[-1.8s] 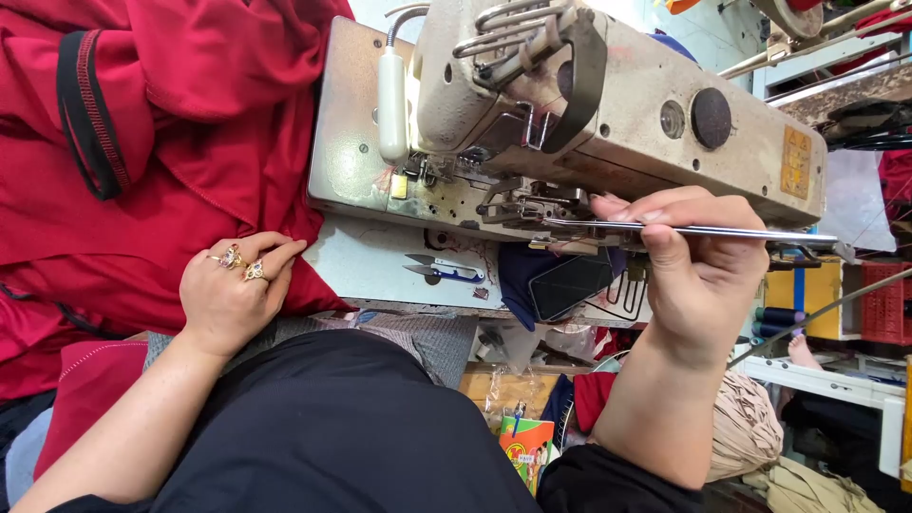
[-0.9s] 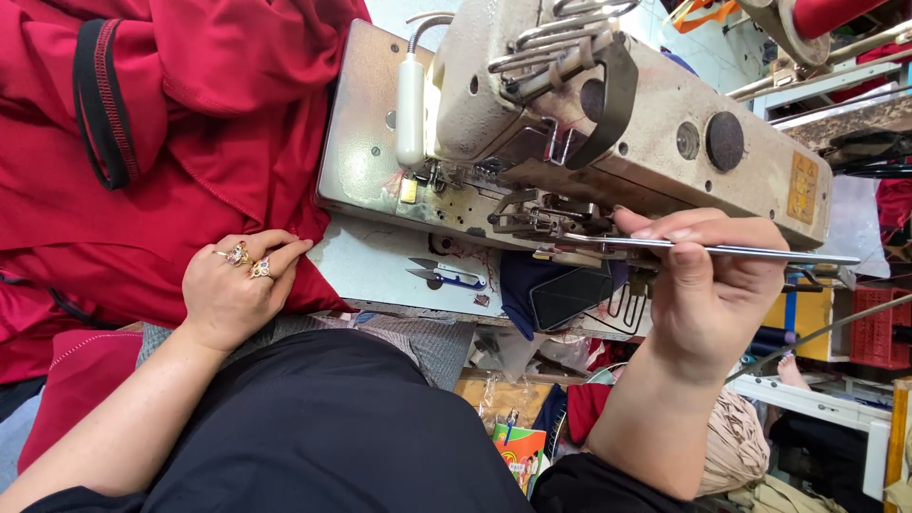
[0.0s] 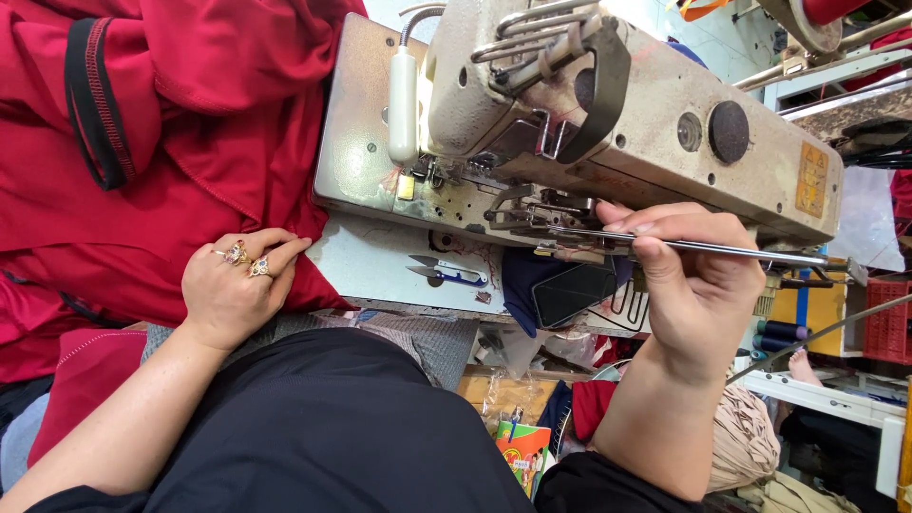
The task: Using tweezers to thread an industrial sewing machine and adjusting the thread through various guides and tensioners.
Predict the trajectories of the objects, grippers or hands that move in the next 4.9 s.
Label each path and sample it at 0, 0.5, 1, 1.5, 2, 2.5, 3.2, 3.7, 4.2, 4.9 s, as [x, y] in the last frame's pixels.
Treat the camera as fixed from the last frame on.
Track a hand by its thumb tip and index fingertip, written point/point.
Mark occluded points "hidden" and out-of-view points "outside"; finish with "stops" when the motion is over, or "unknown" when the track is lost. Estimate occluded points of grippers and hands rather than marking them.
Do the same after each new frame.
long metal tweezers: [690, 245] [687, 245] [685, 247] [687, 246] [715, 275] [699, 303] [626, 389] [637, 396] [720, 252] [701, 235]
left hand: [289, 245]/[306, 238] [289, 243]/[304, 238] [288, 242]/[305, 239] [290, 242]/[304, 239] [336, 239]/[344, 231] [515, 225]/[525, 247] [510, 249]/[487, 251] [506, 255]/[479, 247] [311, 236]/[307, 233] [290, 237]/[290, 229]
right hand: [645, 239]/[647, 236] [640, 237]/[644, 236] [638, 238]/[643, 235] [638, 238]/[642, 237] [673, 265]/[671, 255] [641, 290]/[631, 281] [584, 355]/[603, 347] [593, 358]/[613, 348] [676, 239]/[690, 238] [658, 227]/[674, 225]

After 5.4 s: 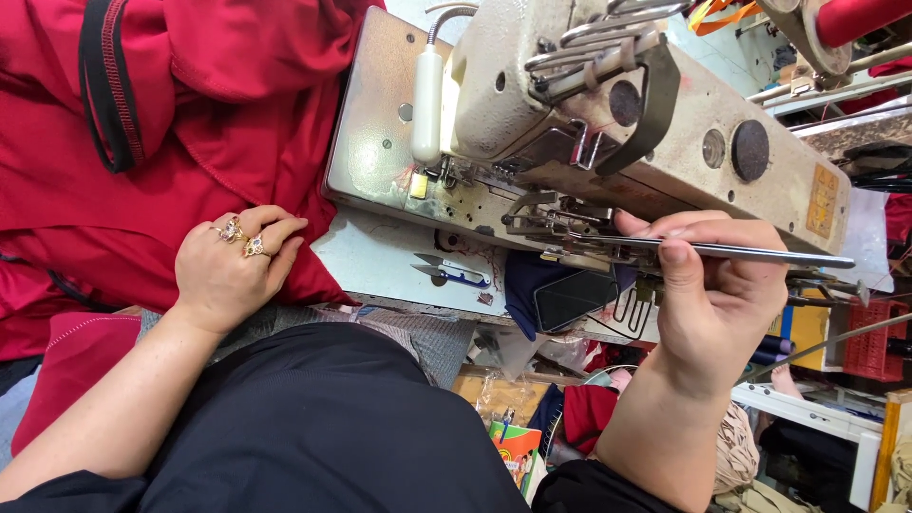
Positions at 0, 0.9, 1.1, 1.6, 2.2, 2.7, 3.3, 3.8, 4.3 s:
long metal tweezers: [717, 249] [715, 249] [714, 249] [705, 246] [701, 244] [701, 240] [704, 239] [736, 238] [791, 352]
left hand: [297, 228]/[300, 221] [297, 228]/[300, 221] [297, 228]/[300, 221] [297, 228]/[300, 221] [494, 313]/[530, 275] [518, 284]/[544, 251] [516, 290]/[552, 244] [500, 278]/[543, 243] [481, 278]/[494, 283]
right hand: [675, 238]/[689, 240] [673, 241]/[691, 237] [672, 240]/[688, 239] [667, 241]/[687, 237] [671, 240]/[684, 234] [671, 235]/[686, 232] [682, 232]/[683, 229] [725, 231]/[716, 222] [756, 333]/[774, 327]

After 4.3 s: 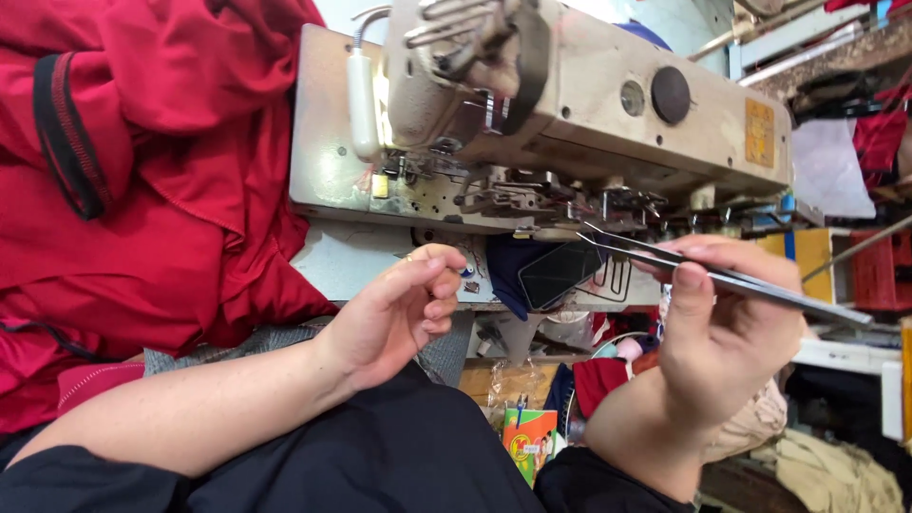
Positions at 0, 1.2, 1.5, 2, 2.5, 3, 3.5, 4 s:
long metal tweezers: [724, 278] [665, 334] [646, 337] [646, 340] [589, 335] [555, 334] [577, 332] [627, 329]
thin red thread: hidden [573, 251] [562, 262] [552, 273] [531, 270] [547, 278] [514, 303] [525, 271]
left hand: [442, 263]/[457, 266] [520, 256]/[554, 264] [530, 245]/[566, 272] [526, 243]/[535, 251] [502, 298]/[505, 296] [419, 229]/[431, 240] [487, 318]/[491, 307] [466, 281]/[471, 300]
right hand: [690, 266]/[707, 258] [664, 326]/[660, 322] [646, 330]/[641, 325] [645, 333]/[636, 331] [552, 311]/[559, 299] [512, 306]/[511, 307] [536, 302]/[535, 300] [612, 309]/[644, 280]

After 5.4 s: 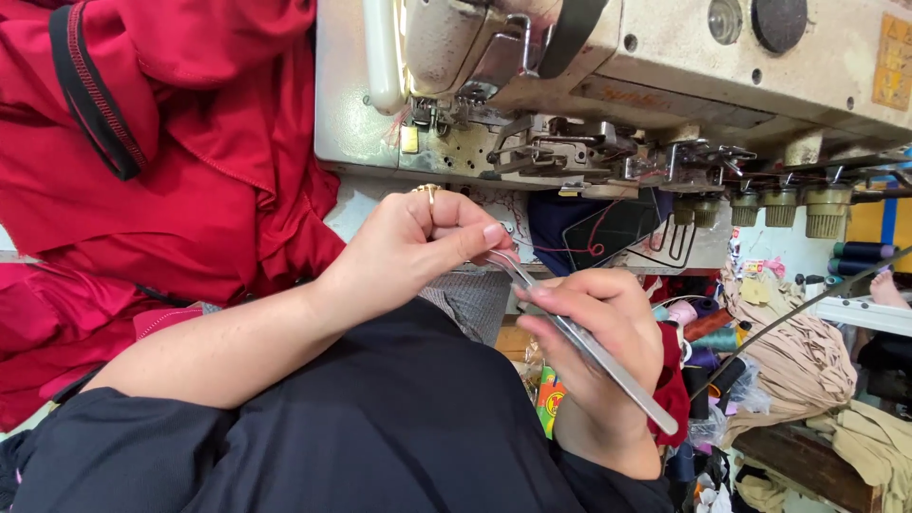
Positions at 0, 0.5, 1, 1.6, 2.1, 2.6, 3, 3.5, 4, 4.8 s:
long metal tweezers: [589, 342] [609, 359] [587, 355] [761, 296] [745, 162] [740, 156] [730, 154] [720, 155] [712, 150] [718, 131]
thin red thread: [563, 251] [573, 239] [566, 232] [583, 217] hidden hidden hidden hidden hidden hidden
left hand: [498, 233]/[506, 249] [498, 233]/[510, 244] [500, 241]/[502, 243] [406, 200]/[411, 205] [378, 219]/[378, 212] [371, 218]/[375, 211] [369, 219]/[374, 210] [366, 217]/[372, 212] [473, 222]/[495, 197] [508, 194]/[511, 164]
right hand: [521, 315]/[537, 295] [549, 307]/[571, 305] [549, 301]/[551, 301] [671, 255]/[687, 252] [641, 158]/[659, 160] [644, 151]/[660, 148] [641, 149]/[657, 146] [635, 155]/[656, 147] [631, 147]/[651, 140] [626, 152]/[652, 127]

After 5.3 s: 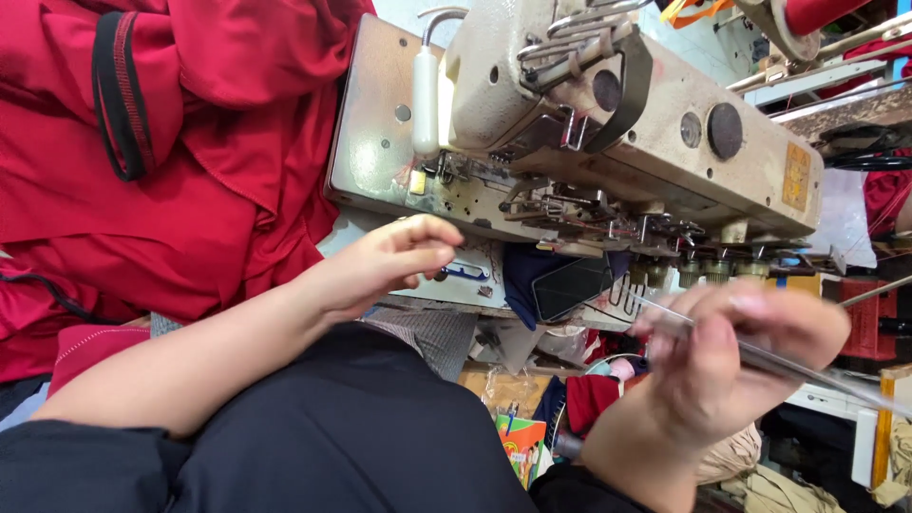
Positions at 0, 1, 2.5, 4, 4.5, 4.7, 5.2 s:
long metal tweezers: [770, 361] [593, 311] [554, 312] [629, 315] [707, 381] [713, 356] [684, 333]
left hand: [449, 257]/[456, 245] [391, 253]/[405, 241] [357, 246]/[364, 245] [590, 274]/[591, 267] [641, 324]/[629, 319] [644, 297]/[632, 293] [656, 265]/[638, 260]
right hand: [714, 313]/[747, 303] [553, 274]/[561, 277] [527, 272]/[539, 272] [575, 287]/[563, 279] [626, 332]/[615, 324] [636, 314]/[623, 310] [614, 277]/[660, 261]

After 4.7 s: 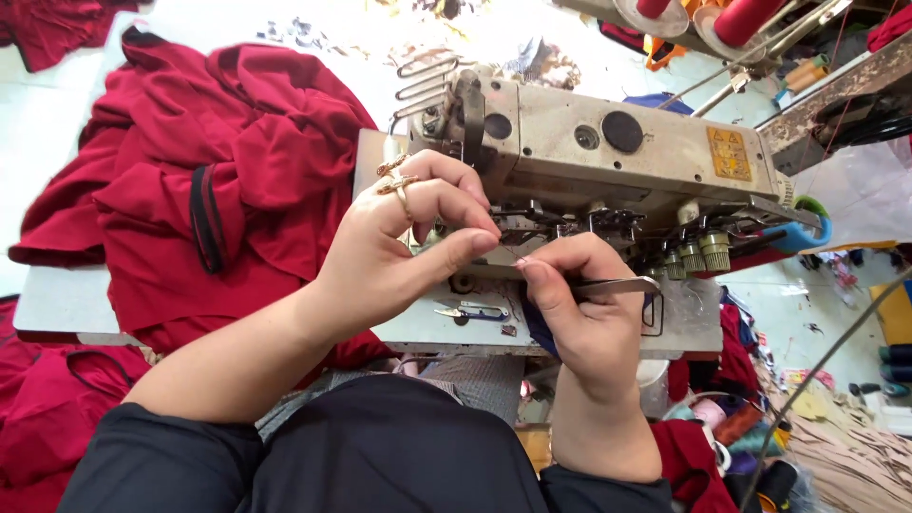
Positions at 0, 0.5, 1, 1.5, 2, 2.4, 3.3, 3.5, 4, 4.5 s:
long metal tweezers: [610, 288] [583, 275] [581, 266] [532, 172] [522, 164] [527, 169] [513, 161] [516, 161] [725, 183] hidden
left hand: [492, 231]/[486, 232] [511, 214]/[498, 214] [507, 212]/[489, 226] [444, 134]/[439, 148] [430, 138]/[431, 116] [426, 147]/[419, 119] [423, 139]/[416, 130] [425, 138]/[425, 121] [368, 121]/[367, 128] [403, 309]/[410, 316]
right hand: [533, 265]/[530, 268] [509, 240]/[529, 216] [535, 218]/[536, 209] [518, 144]/[524, 134] [526, 131]/[526, 125] [524, 135]/[527, 130] [509, 128]/[511, 123] [503, 134]/[510, 123] [645, 151]/[640, 131] [517, 304]/[485, 294]

